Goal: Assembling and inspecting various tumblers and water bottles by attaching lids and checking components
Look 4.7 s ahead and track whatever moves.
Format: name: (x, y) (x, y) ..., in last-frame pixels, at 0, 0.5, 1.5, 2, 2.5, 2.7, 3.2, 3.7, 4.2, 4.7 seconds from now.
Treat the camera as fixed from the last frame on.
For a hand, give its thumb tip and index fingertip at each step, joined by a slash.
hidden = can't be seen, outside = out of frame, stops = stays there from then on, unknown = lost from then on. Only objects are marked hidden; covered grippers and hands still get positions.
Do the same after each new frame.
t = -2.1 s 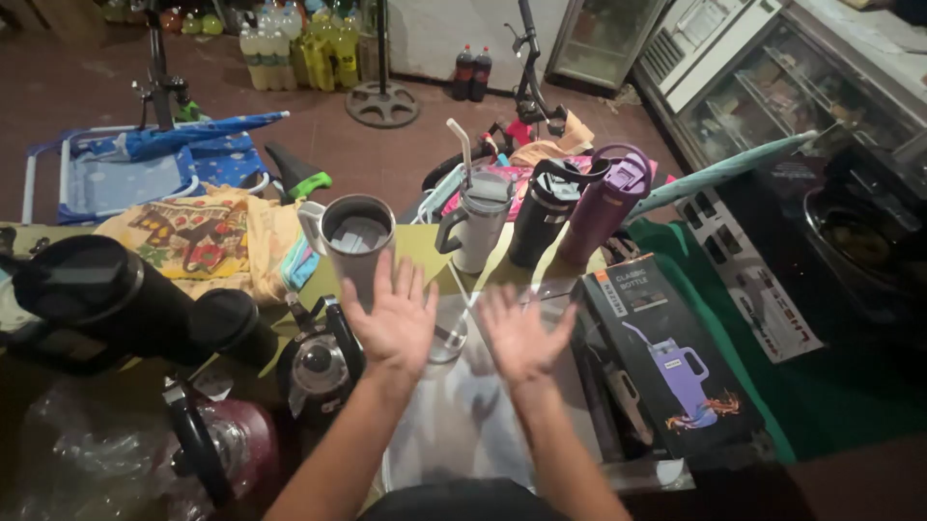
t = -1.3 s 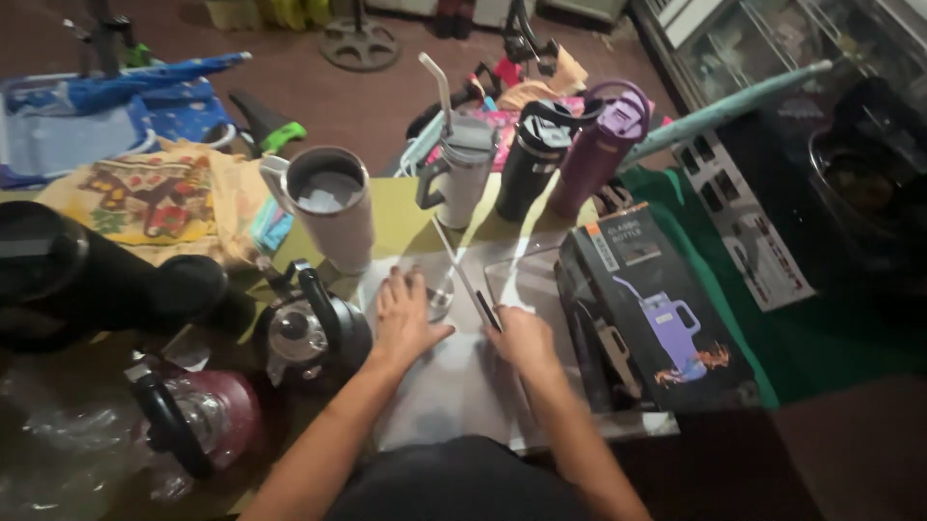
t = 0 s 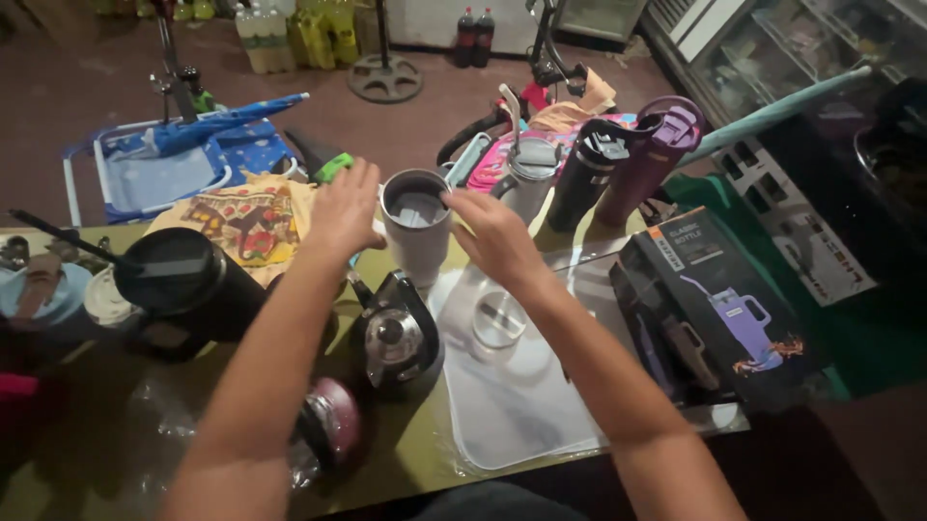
large white tumbler with handle: (417, 224) (413, 217) (438, 222) (442, 226) (431, 223) (429, 220) (444, 192) (443, 181) (482, 201) (496, 190)
left hand: (381, 249)/(374, 166) (379, 225)/(387, 196) (425, 256)/(415, 198) (427, 259)/(422, 201) (423, 258)/(408, 200) (415, 255)/(401, 193) (392, 188)/(330, 171) (418, 119)/(356, 114) (514, 184)/(438, 108) (538, 198)/(455, 89)
right hand: (453, 226)/(441, 198) (420, 220)/(435, 196) (462, 238)/(459, 232) (460, 243)/(461, 239) (447, 237)/(445, 231) (430, 261)/(418, 163) (462, 239)/(469, 155) (532, 221)/(488, 206) (523, 238)/(474, 219) (514, 235)/(464, 225)

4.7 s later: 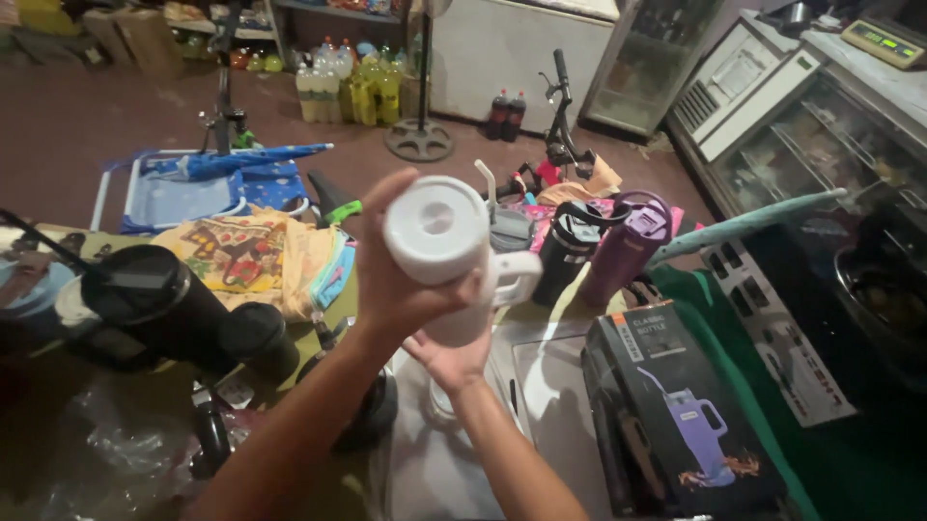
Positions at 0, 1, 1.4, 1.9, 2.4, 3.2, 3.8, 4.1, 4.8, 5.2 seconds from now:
large white tumbler with handle: (449, 263) (355, 242) (362, 278) (365, 313) (394, 299) (422, 263) (401, 263) (390, 260) (415, 262) (415, 256)
clear and white round lid: (440, 401) (440, 401) (440, 401) (440, 401) (440, 401) (440, 401) (440, 401) (440, 401) (463, 376) (469, 358)
small glittery silver cup: hidden (478, 346) (496, 403) (478, 451) (469, 467) stops
left hand: (478, 278)/(405, 170) (303, 190)/(273, 179) (254, 252)/(290, 222) (286, 261)/(307, 251) (318, 271)/(355, 245) (403, 233)/(379, 203) (414, 295)/(416, 273) (420, 264)/(400, 259) (451, 279)/(437, 257) (451, 277)/(430, 247)
right hand: (481, 308)/(437, 290) (519, 348)/(487, 343) (524, 415)/(526, 387) (510, 452)/(507, 420) (482, 436)/(516, 361) (440, 294)/(464, 277) (413, 292)/(424, 241) (442, 317)/(452, 265) (456, 421)/(470, 343) (459, 402)/(482, 324)

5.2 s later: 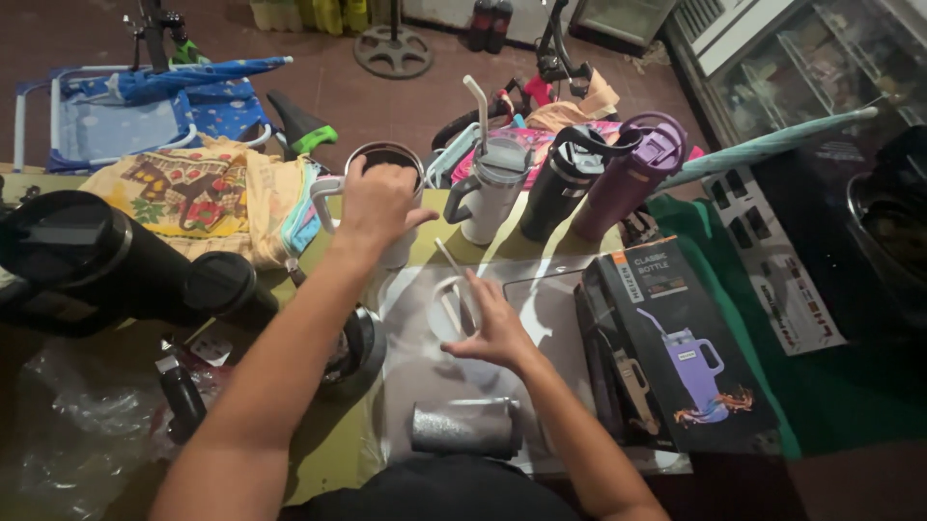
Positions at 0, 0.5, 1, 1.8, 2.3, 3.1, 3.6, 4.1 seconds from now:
large white tumbler with handle: (388, 200) (367, 208) stops
clear and white round lid: (455, 310) (435, 321) (434, 335) (432, 335) (420, 302) (401, 221) (378, 160) (380, 164)
left hand: (432, 218)/(407, 186) (408, 273)/(452, 270) (410, 292)/(457, 289) (415, 290)/(452, 286) (408, 289)/(411, 274) (419, 299)/(364, 178) (402, 206)/(346, 114) (377, 242)/(337, 158)
right hand: (446, 351)/(467, 270) (420, 395)/(458, 272) (423, 397)/(447, 284) (414, 390)/(453, 286) (446, 371)/(515, 248) (417, 261)/(425, 254) (389, 199)/(402, 183) (383, 214)/(412, 185)

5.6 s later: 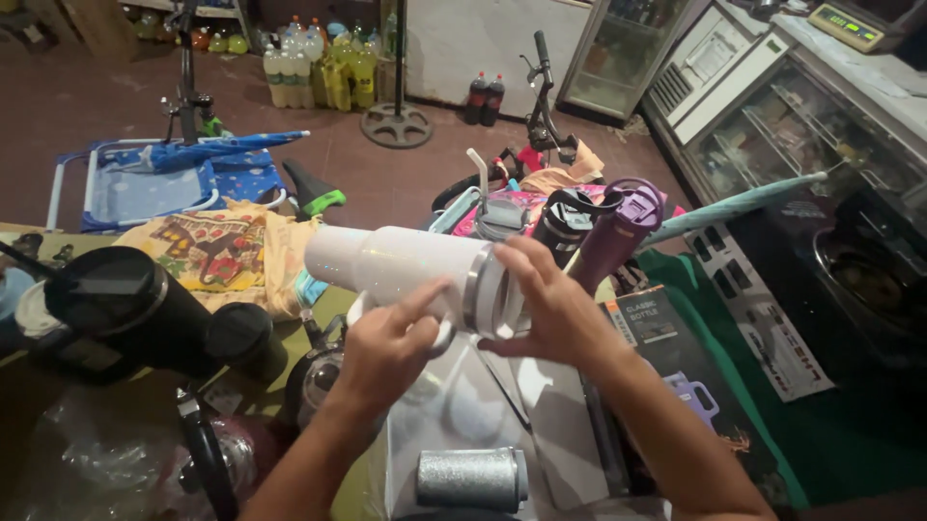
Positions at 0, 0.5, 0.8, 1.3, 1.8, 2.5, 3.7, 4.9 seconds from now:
large white tumbler with handle: (403, 271) (433, 299) (435, 310) (445, 306) (427, 291) (429, 300) (466, 352) (473, 351)
clear and white round lid: (497, 294) (504, 327) (511, 337) (519, 318) (506, 310) (504, 321) (477, 298) (485, 313)
left hand: (451, 317)/(422, 334) (461, 353)/(441, 371) (445, 358)/(433, 378) (456, 338)/(436, 363) (449, 334)/(427, 356) (458, 335)/(429, 354) (459, 351)/(443, 343) (468, 359)/(444, 353)
right hand: (479, 346)/(493, 243) (511, 335)/(486, 327) (513, 383)/(506, 322) (489, 360)/(526, 266) (479, 358)/(504, 252) (515, 356)/(468, 315) (455, 323)/(470, 269) (466, 345)/(487, 282)

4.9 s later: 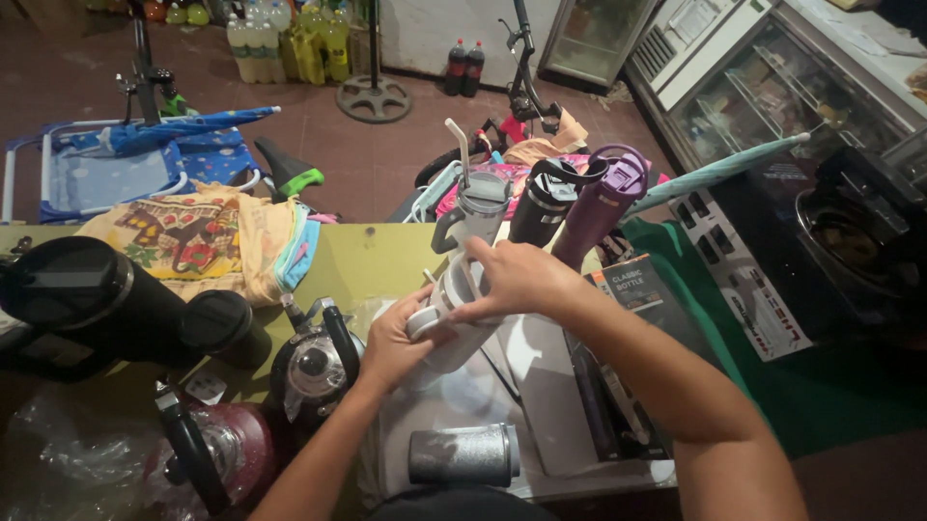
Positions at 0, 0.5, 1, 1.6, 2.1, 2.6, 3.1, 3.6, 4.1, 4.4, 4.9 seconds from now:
large white tumbler with handle: (453, 327) (457, 331) (458, 333) (460, 334) (456, 336) (461, 341) (463, 346) (463, 338) (457, 328) (458, 327) (456, 336)
clear and white round lid: (468, 288) (476, 299) (476, 298) (481, 310) (480, 309) (489, 317) (490, 324) (488, 310) (503, 293) (509, 289) (481, 308)
left hand: (452, 335)/(428, 330) (456, 340)/(432, 331) (459, 340)/(433, 335) (457, 348)/(436, 336) (462, 353)/(440, 345) (464, 355)/(440, 345) (472, 360)/(452, 348) (471, 350)/(444, 343) (449, 348)/(429, 340) (449, 349)/(429, 342) (459, 352)/(434, 346)
right hand: (450, 321)/(470, 256) (501, 333)/(443, 272) (477, 354)/(438, 247) (511, 344)/(446, 285) (471, 367)/(457, 256) (530, 340)/(458, 306) (502, 365)/(462, 289) (483, 366)/(463, 267) (523, 351)/(481, 249) (542, 324)/(487, 243) (513, 348)/(459, 270)

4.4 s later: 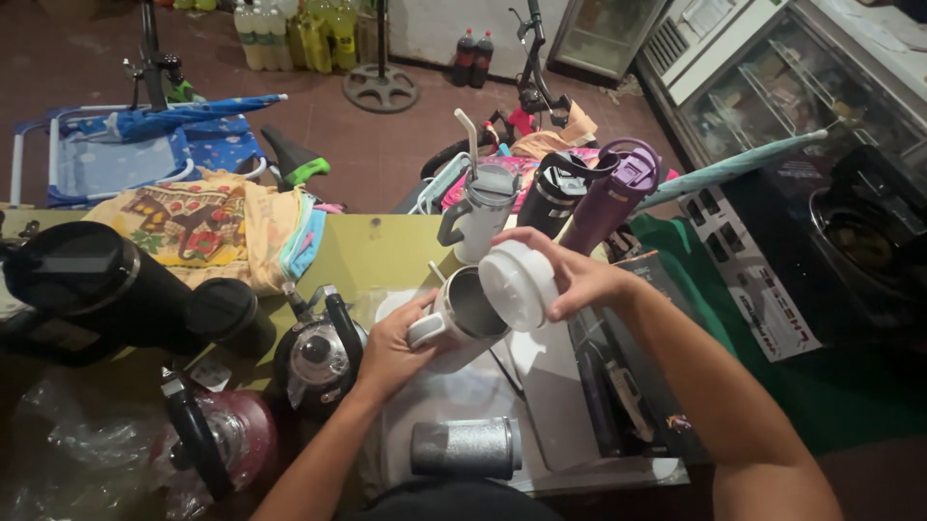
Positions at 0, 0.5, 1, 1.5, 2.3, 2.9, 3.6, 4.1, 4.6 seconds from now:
clear and white round lid: (517, 285) (488, 304) (486, 308) (484, 304) (487, 306) (482, 299) (485, 312) stops
right hand: (550, 321)/(495, 238) (519, 344)/(467, 265) (514, 346)/(456, 274) (483, 348)/(473, 263) (505, 349)/(456, 275) (461, 329)/(474, 262) (499, 384)/(445, 255) (513, 349)/(462, 275) (520, 343)/(454, 290)

